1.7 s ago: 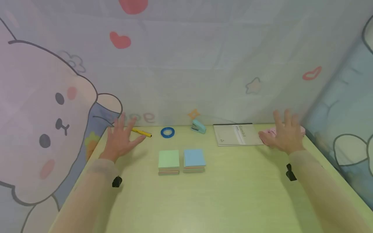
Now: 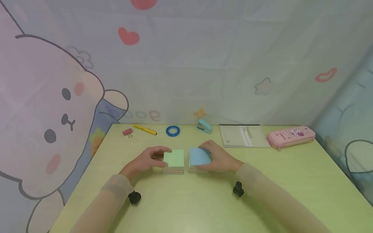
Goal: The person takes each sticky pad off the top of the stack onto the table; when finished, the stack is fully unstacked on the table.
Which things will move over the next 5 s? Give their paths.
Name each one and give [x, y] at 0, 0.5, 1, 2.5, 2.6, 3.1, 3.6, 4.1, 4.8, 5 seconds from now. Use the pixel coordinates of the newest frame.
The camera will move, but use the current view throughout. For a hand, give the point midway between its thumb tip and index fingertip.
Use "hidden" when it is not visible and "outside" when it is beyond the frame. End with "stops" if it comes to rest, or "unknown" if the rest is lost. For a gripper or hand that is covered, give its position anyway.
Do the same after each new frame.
blue sticky pad: [200, 157] [223, 151] [223, 165] [220, 166] stops
green sticky pad: hidden [199, 159] [199, 159] [199, 159] [199, 159] [198, 159] [210, 154] [241, 160] [240, 165] [240, 165]
right hand: [196, 156] [218, 150] [217, 163] [201, 153] [197, 154] [194, 158] [203, 154] [233, 158] [231, 162] [231, 162]

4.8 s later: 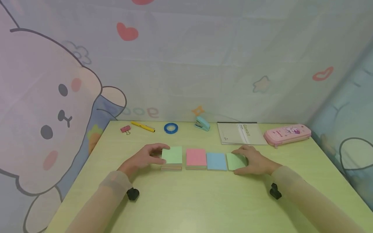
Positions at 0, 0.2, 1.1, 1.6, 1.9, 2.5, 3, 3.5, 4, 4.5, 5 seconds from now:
pink sticky pad: [196, 157] [196, 157] [196, 157] [196, 157] [195, 157] [199, 154] [226, 148] [254, 154] [258, 162] stops
right hand: [228, 159] [228, 159] [224, 153] [193, 153] [192, 156] [195, 153] [220, 147] [245, 152] [248, 160] stops

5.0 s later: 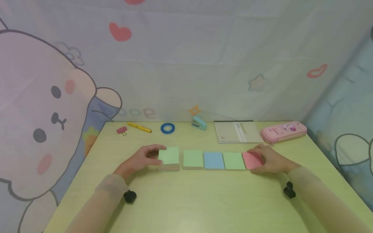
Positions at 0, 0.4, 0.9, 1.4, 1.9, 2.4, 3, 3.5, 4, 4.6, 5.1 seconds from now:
green sticky pad: [193, 159] [193, 159] [193, 159] [192, 159] [201, 154] [244, 150] [274, 156] [277, 160] [275, 161] stops
right hand: [244, 159] [233, 147] [194, 153] [188, 157] [197, 153] [237, 149] [263, 154] [267, 159] [264, 159] stops

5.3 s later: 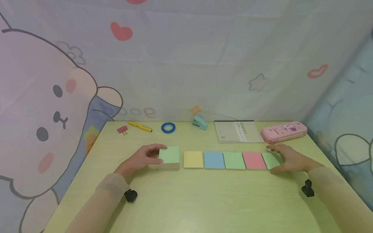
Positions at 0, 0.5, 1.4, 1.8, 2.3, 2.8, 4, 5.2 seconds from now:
green sticky pad: [169, 154] [169, 154] [169, 154] [174, 151] [196, 164] [199, 184] [195, 179] [194, 180]
right hand: [260, 155] [215, 143] [169, 153] [174, 151] [194, 162] [197, 181] [201, 177] [180, 154]

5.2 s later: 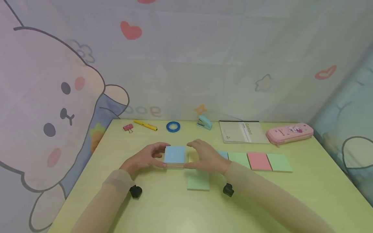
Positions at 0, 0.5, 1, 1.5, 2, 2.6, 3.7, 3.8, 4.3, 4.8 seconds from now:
blue sticky pad: [175, 155] [174, 154] [175, 152] [193, 151] [220, 167] [227, 188] [223, 182] [223, 181] stops
right hand: [185, 153] [176, 153] [177, 152] [193, 151] [219, 166] [223, 184] [225, 178] [224, 177] [224, 176] [209, 159]

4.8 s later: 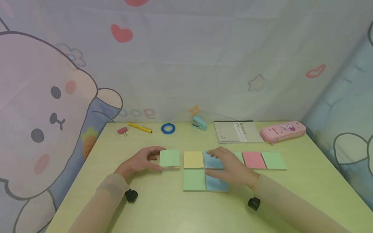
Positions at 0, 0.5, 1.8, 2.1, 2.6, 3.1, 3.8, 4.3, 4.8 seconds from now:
green sticky pad: [170, 158] [170, 158] [182, 151] [205, 157] [240, 173] [245, 185] [242, 183] [240, 181] [239, 180]
right hand: [204, 160] [178, 152] [183, 150] [203, 156] [236, 170] [241, 181] [243, 178] stops

